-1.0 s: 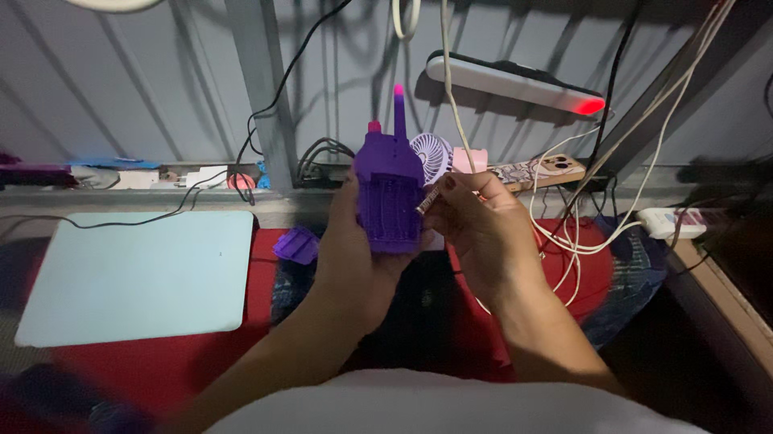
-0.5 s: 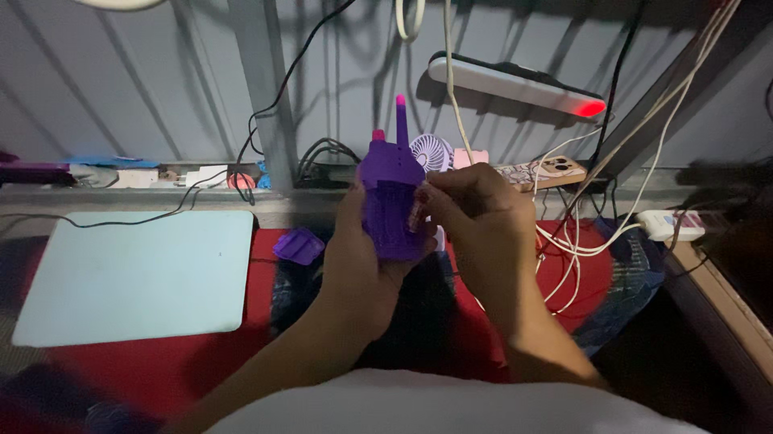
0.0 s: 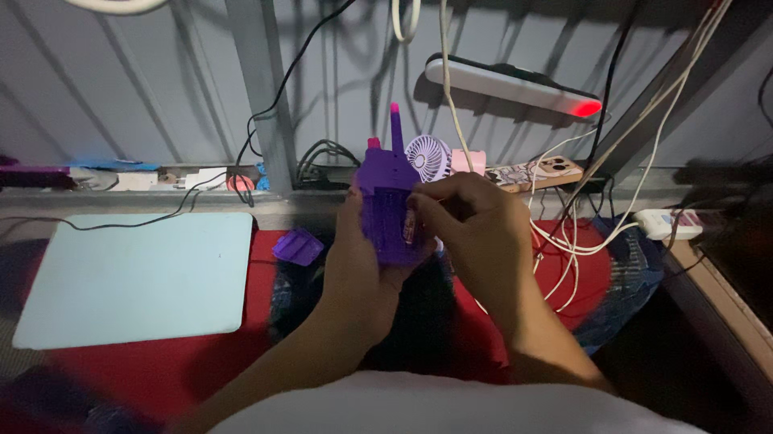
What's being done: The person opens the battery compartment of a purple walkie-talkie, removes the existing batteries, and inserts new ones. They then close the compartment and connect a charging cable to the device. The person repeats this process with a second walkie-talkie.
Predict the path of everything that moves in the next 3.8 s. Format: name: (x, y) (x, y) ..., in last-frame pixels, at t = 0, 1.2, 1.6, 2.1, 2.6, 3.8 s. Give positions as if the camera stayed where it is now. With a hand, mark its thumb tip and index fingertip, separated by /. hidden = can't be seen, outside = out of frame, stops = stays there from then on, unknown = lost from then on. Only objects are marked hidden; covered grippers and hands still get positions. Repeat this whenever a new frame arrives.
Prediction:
purple walkie-talkie: (388, 203) (383, 203) (385, 198) (372, 205) (365, 209) (347, 191)
small cylindrical battery: (409, 225) (401, 228) (404, 212) (390, 219) (382, 223) (365, 206)
left hand: (351, 191)/(395, 188) (347, 189)/(390, 187) (346, 186)/(391, 184) (338, 199)/(382, 201) (332, 192)/(380, 191) (308, 181)/(359, 182)
right hand: (418, 203)/(419, 193) (400, 208)/(407, 201) (422, 206)/(429, 179) (396, 226)/(385, 218) (412, 202)/(394, 198) (393, 204)/(386, 191)

